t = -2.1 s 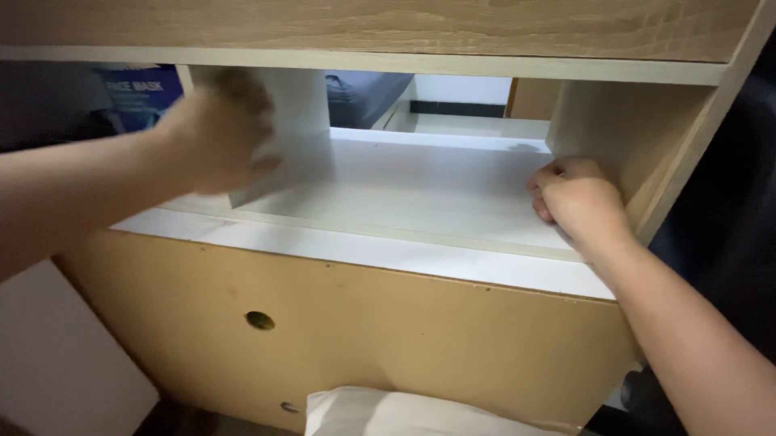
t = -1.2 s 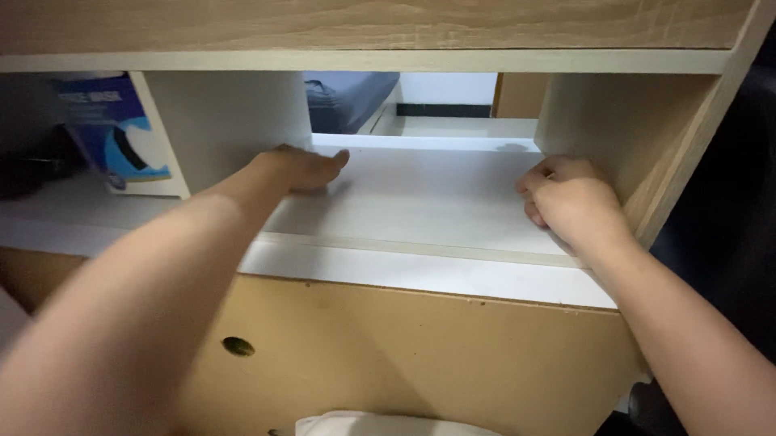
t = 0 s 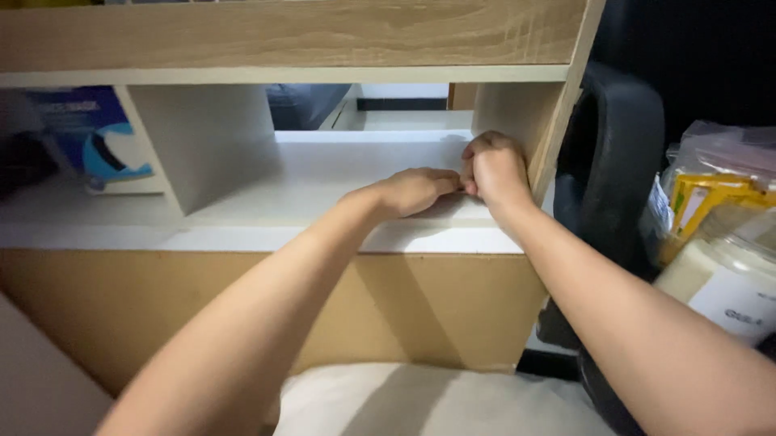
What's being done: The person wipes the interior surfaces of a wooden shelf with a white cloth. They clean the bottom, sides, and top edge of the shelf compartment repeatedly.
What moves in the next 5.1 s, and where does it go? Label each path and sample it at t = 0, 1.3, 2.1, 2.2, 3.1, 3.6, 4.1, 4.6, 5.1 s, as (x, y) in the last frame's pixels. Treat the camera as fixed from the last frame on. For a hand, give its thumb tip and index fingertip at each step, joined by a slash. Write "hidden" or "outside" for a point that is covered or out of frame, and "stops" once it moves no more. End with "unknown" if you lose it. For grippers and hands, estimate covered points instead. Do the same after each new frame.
white cleaning cloth: hidden (478, 156) (428, 140) (390, 138) (317, 175) (423, 169) (359, 153) (282, 180) (429, 186)
left hand: (465, 177)/(466, 185) (319, 176)/(299, 168) (286, 158)/(279, 170) (280, 156)/(274, 170) (262, 149)/(261, 175) (259, 149)/(260, 172) (255, 144)/(256, 162) (260, 145)/(262, 165) (260, 173)/(260, 161)
right hand: (471, 149)/(460, 159) (418, 165)/(456, 185) (390, 134)/(427, 158) (358, 138)/(389, 160) (271, 162)/(316, 196) (376, 178)/(429, 227) (326, 159)/(348, 153) (248, 195)/(277, 190) (390, 201)/(427, 233)

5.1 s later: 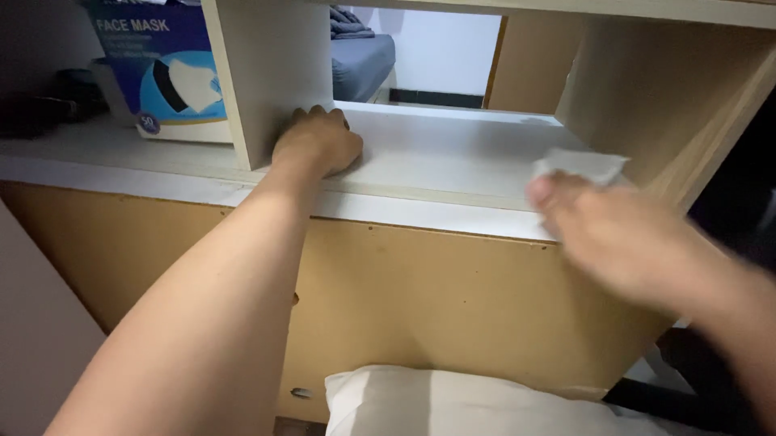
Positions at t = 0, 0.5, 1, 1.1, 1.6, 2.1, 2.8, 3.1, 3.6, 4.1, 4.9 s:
white cleaning cloth: (582, 167) (623, 209) (406, 187) (487, 193) (394, 191) (597, 210) (632, 140) (444, 157) (475, 191) (588, 167) (422, 167)
left hand: (344, 139)/(338, 126) (345, 143)/(344, 132) (345, 140)/(345, 140) (344, 143)/(345, 147) (345, 145)/(342, 138) (345, 144)/(339, 136) (349, 140)/(342, 137) (352, 141)/(340, 137) (360, 143)/(340, 140) (365, 139)/(345, 138) (360, 137)/(345, 147)
right hand: (530, 182)/(558, 226) (564, 272)/(574, 227) (380, 231)/(393, 222) (459, 231)/(461, 238) (371, 227)/(381, 236) (540, 230)/(563, 253) (653, 174)/(621, 154) (436, 162)/(440, 168) (451, 193)/(465, 187) (544, 158)/(540, 181) (414, 179)/(412, 174)

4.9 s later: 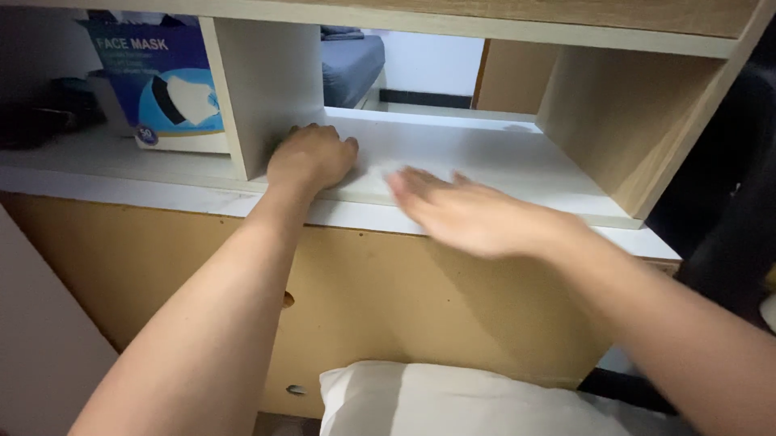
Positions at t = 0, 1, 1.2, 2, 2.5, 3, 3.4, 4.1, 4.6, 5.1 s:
white cleaning cloth: (406, 173) (520, 184) (593, 191) (675, 127) (630, 183) outside outside outside outside outside
right hand: (397, 186)/(398, 179) (529, 201)/(537, 205) (621, 213)/(625, 216) (701, 190)/(675, 145) (671, 179)/(665, 168) outside/(755, 36) (653, 54)/outside (377, 78)/outside (459, 63)/outside (610, 50)/outside

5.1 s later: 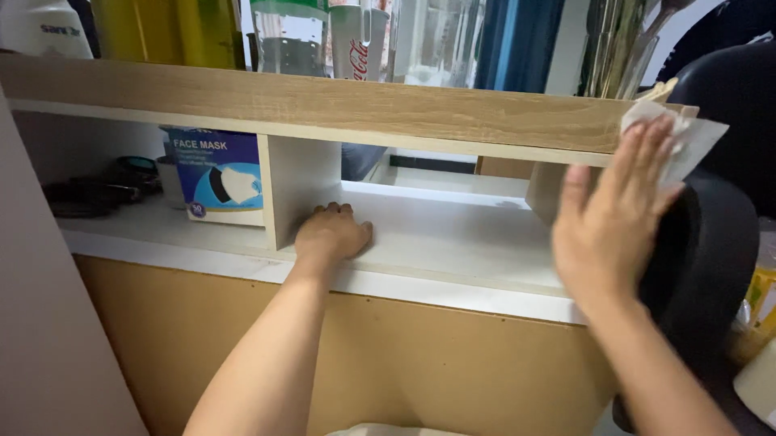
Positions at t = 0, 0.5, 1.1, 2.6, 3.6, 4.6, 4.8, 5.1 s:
white cleaning cloth: (671, 137) (541, 128) (534, 149) (347, 123) (391, 126) (278, 218) (289, 247) (339, 255)
left hand: (366, 224)/(347, 217) (376, 235)/(383, 231) (540, 203)/(526, 134) (411, 151)/(359, 116) (441, 169)/(389, 123) (347, 220)/(285, 225) (341, 252)/(290, 262) (398, 276)/(350, 259)
right hand: (571, 168)/(627, 123) (494, 179)/(520, 120) (566, 181)/(646, 100) (527, 244)/(526, 254) (523, 246)/(524, 254) (518, 252)/(521, 256) stops

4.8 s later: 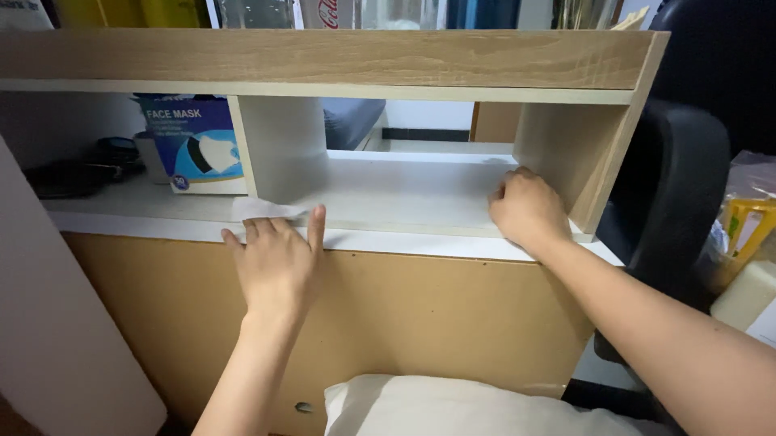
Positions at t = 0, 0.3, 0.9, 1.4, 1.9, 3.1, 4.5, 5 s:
white cleaning cloth: (267, 210) (317, 213) (389, 187) (436, 169) (327, 177) (450, 185) (322, 119) (325, 120)
left hand: (319, 210)/(272, 225) (378, 229)/(329, 217) (370, 188)/(355, 206) (470, 192)/(444, 196) (362, 171)/(334, 210) (445, 198)/(445, 202) (314, 120)/(316, 111) (305, 95)/(308, 86)

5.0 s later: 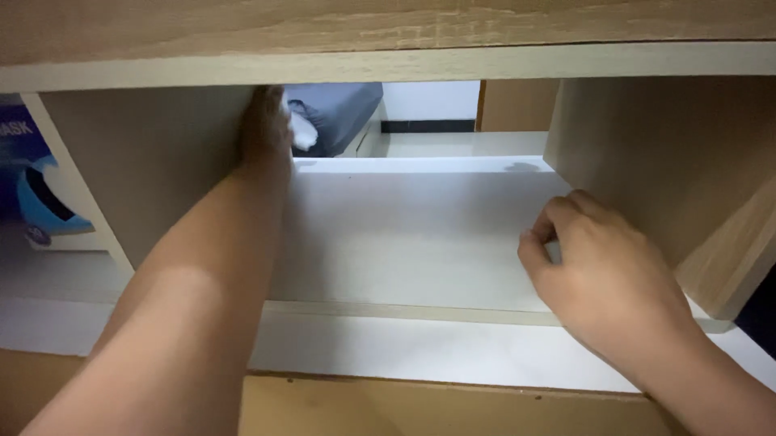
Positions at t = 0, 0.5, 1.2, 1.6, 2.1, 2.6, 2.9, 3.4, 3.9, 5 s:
white cleaning cloth: (299, 128) (248, 130) hidden hidden (403, 170) (290, 148) (405, 138) (429, 154) (465, 178) (318, 218)
left hand: (271, 98)/(276, 87) (250, 174)/(241, 130) (159, 229)/(167, 213) (253, 251)/(237, 247) (416, 179)/(402, 192) (317, 160)/(309, 160) (405, 178)/(417, 179) (326, 150)/(301, 162) (483, 196)/(469, 195) (311, 237)/(334, 234)
right hand: (536, 239)/(545, 257) (520, 234)/(530, 250) (519, 235)/(529, 251) (520, 234)/(531, 247) (517, 233)/(530, 248) (519, 230)/(529, 244) (519, 227)/(534, 244) (523, 225)/(534, 242) (516, 227)/(534, 242) (522, 231)/(534, 243)

